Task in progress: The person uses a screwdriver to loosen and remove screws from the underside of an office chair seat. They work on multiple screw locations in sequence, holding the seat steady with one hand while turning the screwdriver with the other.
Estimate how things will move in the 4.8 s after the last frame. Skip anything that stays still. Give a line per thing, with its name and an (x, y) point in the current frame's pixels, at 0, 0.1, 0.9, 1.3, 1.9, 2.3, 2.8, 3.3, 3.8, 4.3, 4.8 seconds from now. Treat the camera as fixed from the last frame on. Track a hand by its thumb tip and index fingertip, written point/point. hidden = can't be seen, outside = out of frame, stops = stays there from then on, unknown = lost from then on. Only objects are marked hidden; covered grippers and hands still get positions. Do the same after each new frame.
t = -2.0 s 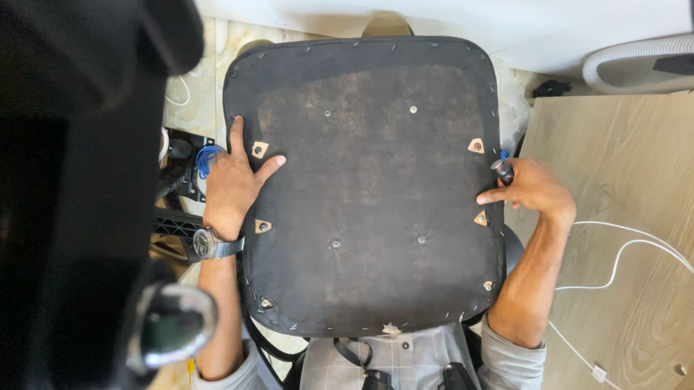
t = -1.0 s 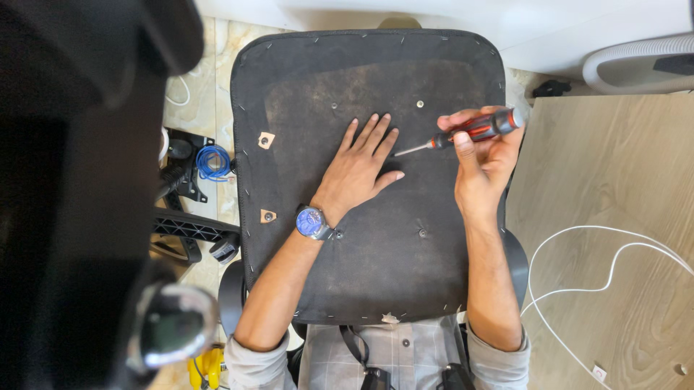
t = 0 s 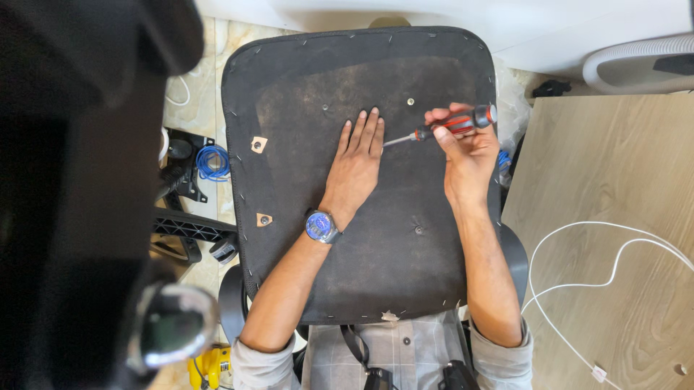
left hand: (368, 149)/(379, 119) (367, 150)/(379, 119) (385, 150)/(383, 121) stops
right hand: (437, 130)/(454, 107) (434, 128)/(464, 111) (438, 135)/(454, 113) (437, 139)/(458, 111) (429, 142)/(451, 113) (425, 148)/(449, 114) (433, 142)/(452, 113) (428, 150)/(447, 115) (426, 146)/(446, 116) stops

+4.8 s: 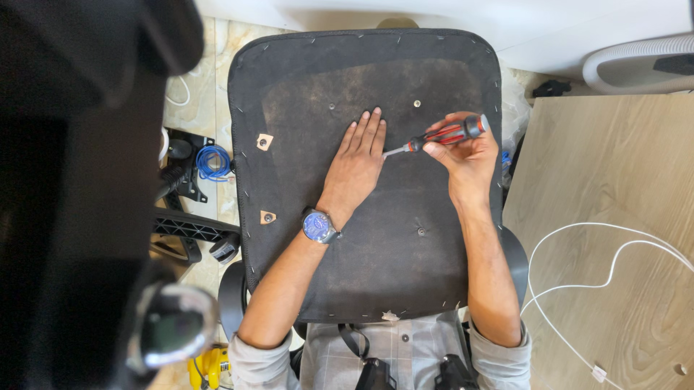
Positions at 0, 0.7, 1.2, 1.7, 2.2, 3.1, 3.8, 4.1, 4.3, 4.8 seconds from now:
red and black screwdriver: (437, 138) (437, 144) (446, 139) (439, 130) (446, 137) (444, 135) (444, 135) (443, 132) (449, 137) (447, 126)
left hand: (383, 153)/(380, 121) (356, 183)/(351, 147) (371, 360)/(378, 303) unknown
right hand: (424, 146)/(447, 117) (421, 147)/(444, 123) (432, 133)/(456, 116) (433, 136)/(459, 97) (434, 142)/(455, 110) (448, 141)/(461, 112) (437, 144)/(457, 112) (437, 144)/(454, 115) (440, 135)/(457, 118) (445, 135)/(463, 104)

